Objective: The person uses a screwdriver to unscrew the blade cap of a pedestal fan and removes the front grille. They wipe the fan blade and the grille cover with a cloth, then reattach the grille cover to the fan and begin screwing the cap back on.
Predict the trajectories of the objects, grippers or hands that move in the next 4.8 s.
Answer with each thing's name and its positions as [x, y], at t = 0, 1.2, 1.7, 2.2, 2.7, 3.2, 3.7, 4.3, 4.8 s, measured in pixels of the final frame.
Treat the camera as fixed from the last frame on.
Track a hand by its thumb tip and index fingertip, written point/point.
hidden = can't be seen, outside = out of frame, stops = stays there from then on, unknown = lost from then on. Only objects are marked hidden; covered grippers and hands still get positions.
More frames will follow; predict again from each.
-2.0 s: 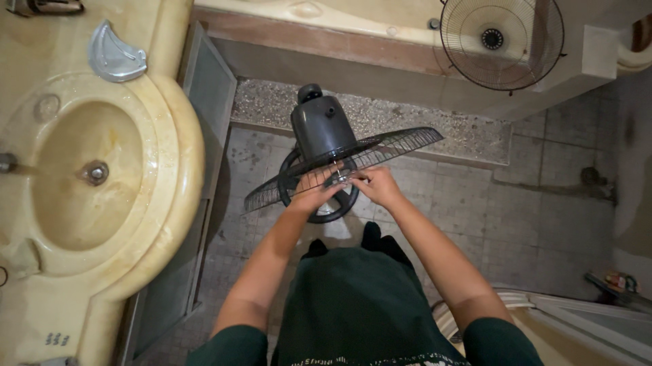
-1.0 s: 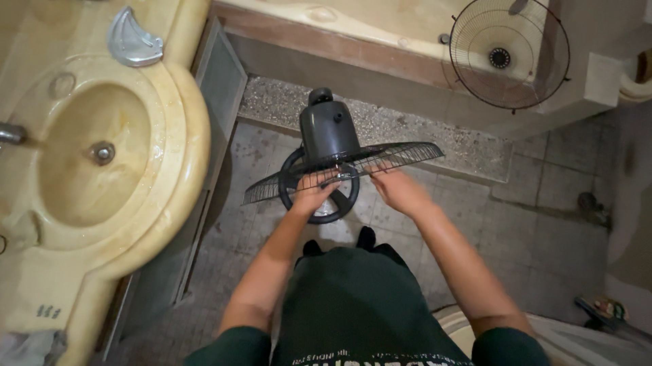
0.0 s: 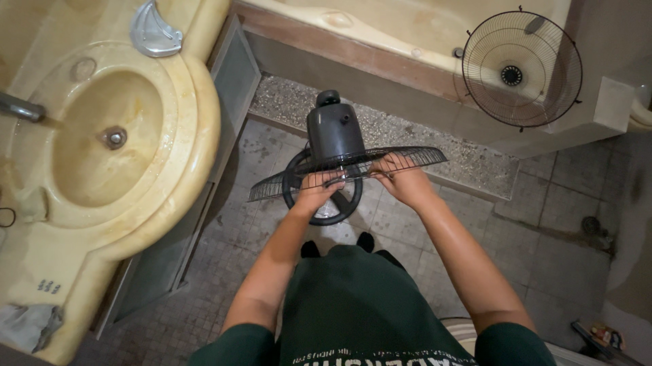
right hand: [375, 178]/[375, 171] [371, 175]/[377, 157] [367, 172]/[378, 162] [373, 171]/[379, 151] [368, 172]/[376, 162] [371, 175]/[377, 157] [371, 174]/[377, 160] [375, 178]/[379, 160] [368, 176]/[378, 167]

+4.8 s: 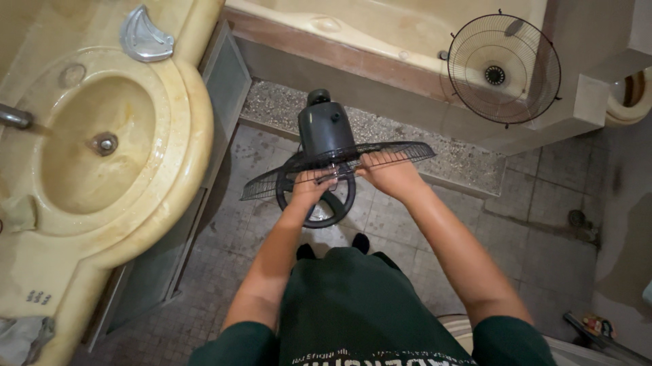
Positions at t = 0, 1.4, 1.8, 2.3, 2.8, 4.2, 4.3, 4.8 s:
yellow-handled screwdriver: [358, 170] [356, 171] [356, 172] [366, 173] [336, 201] [118, 301] [102, 294] [52, 268]
left hand: [337, 182]/[336, 169] [337, 183]/[336, 170] [333, 182]/[333, 169] [332, 179]/[329, 164] [302, 214]/[296, 206] [134, 330]/[132, 324] [126, 320]/[125, 314] [90, 292]/[92, 289]
right hand: [362, 174]/[371, 165] [358, 172]/[364, 163] [355, 169]/[362, 163] [363, 170]/[361, 162] [351, 196]/[339, 189] [175, 264]/[172, 258] [164, 260]/[159, 254] [121, 251]/[120, 240]

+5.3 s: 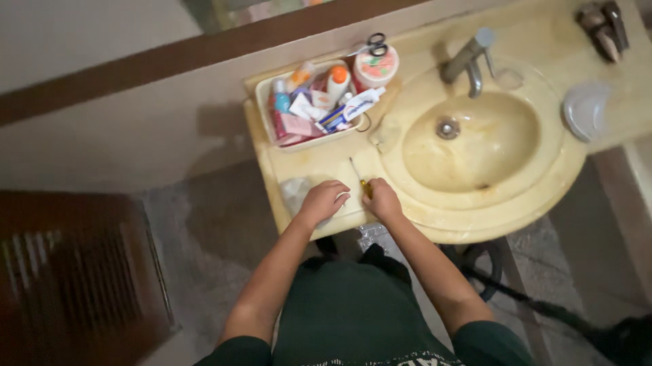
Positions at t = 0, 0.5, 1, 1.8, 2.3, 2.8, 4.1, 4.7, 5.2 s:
silver crescent fan blade: [585, 111] [585, 111] [585, 111] [564, 115] [556, 137] [540, 169] [544, 173] [574, 165] [520, 151]
stack of silver crescent fan blades: [585, 113] [585, 113] [585, 113] [562, 117] [553, 139] [534, 172] [534, 177] [532, 180] [559, 173]
left hand: [347, 196]/[347, 192] [402, 184]/[401, 183] [490, 163]/[490, 161] [506, 153]/[516, 135] [507, 162]/[508, 143] [501, 180]/[496, 173] [506, 172]/[502, 172] [505, 160]/[495, 167] [480, 157]/[480, 154]
right hand: [363, 195]/[368, 187] [418, 188]/[426, 182] [527, 170]/[527, 171] [558, 140]/[571, 144] [537, 164]/[542, 162] [520, 193]/[523, 197] [538, 196]/[535, 199] [566, 190]/[561, 190] [498, 159]/[493, 157]

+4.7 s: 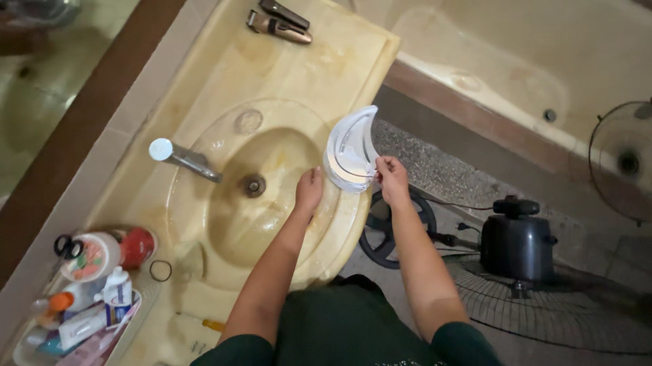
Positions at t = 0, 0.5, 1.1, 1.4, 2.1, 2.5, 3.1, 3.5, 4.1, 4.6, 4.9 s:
silver crescent fan blade: [354, 145] [306, 171] [170, 283] outside outside outside outside outside outside outside outside
left hand: [319, 165]/[321, 172] [292, 190]/[293, 183] [184, 296]/[193, 300] outside/[150, 364] outside/[197, 351] outside/[229, 358] outside outside outside/[288, 361] outside/[294, 363] outside
right hand: [376, 153]/[374, 155] [310, 173]/[308, 171] [221, 302]/[218, 295] [201, 356]/[186, 340] outside outside outside outside outside outside outside

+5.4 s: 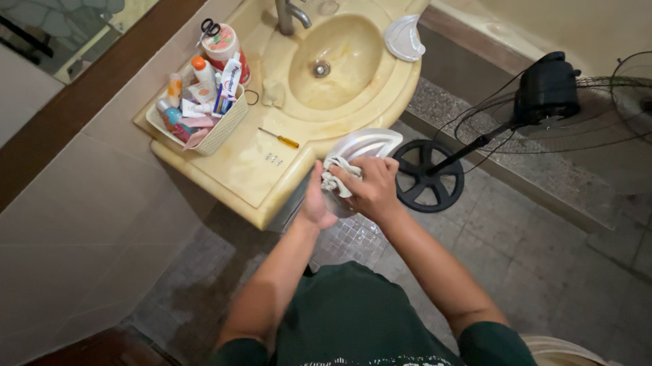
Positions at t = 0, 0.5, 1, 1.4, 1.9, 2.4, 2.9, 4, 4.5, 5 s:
silver crescent fan blade: [361, 157] [353, 173] [355, 157] [333, 165] [350, 170] [346, 148] [368, 139] [355, 176] [364, 149] [367, 158]
light grey cloth: [339, 177] [367, 142] [332, 171] [341, 205] [387, 152] [351, 181] [398, 187] [382, 155] [339, 177] [353, 176]
left hand: [315, 159]/[352, 162] [323, 156]/[361, 150] [303, 153]/[352, 152] [293, 156]/[347, 149] [317, 164]/[361, 158] [330, 159]/[349, 153] [312, 142]/[332, 126] [336, 154]/[373, 148] [323, 136]/[386, 124] [343, 142]/[388, 145]
right hand: [337, 185]/[330, 167] [357, 152]/[364, 127] [331, 189]/[327, 163] [348, 214]/[332, 200] [377, 162]/[383, 141] [348, 180]/[346, 165] [398, 160]/[386, 156] [389, 163]/[386, 135] [348, 196]/[338, 163] [364, 169]/[354, 152]

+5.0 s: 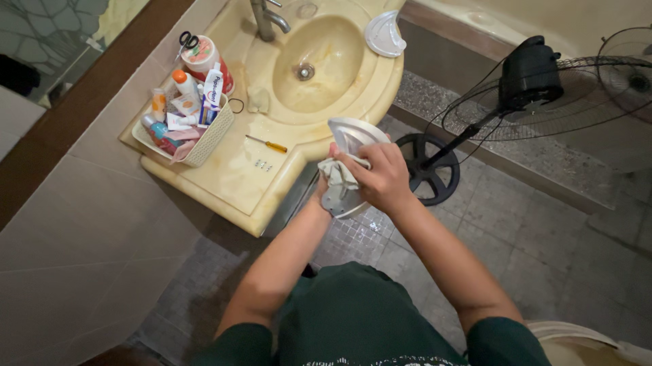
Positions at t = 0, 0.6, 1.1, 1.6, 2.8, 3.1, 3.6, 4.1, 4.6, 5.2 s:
silver crescent fan blade: [354, 158] [336, 147] [343, 153] [344, 190] [352, 179] [336, 147] [344, 168] [341, 171] [341, 133] [340, 135]
light grey cloth: [338, 177] [329, 154] [342, 178] [353, 146] [367, 125] [316, 194] [368, 151] [349, 142] [379, 163] [383, 177]
left hand: [329, 143]/[374, 142] [313, 137]/[348, 128] [316, 144]/[359, 142] [340, 163]/[361, 155] [346, 154]/[375, 145] [312, 138]/[359, 129] [328, 154]/[363, 147] [334, 146]/[358, 137] [311, 129]/[303, 124] [297, 136]/[355, 114]
right hand: [349, 169]/[336, 152] [332, 172]/[329, 142] [350, 182]/[342, 161] [355, 151]/[350, 121] [366, 136]/[373, 104] [320, 209]/[313, 185] [371, 148]/[370, 121] [343, 163]/[347, 134] [374, 170]/[373, 150] [375, 163]/[371, 160]

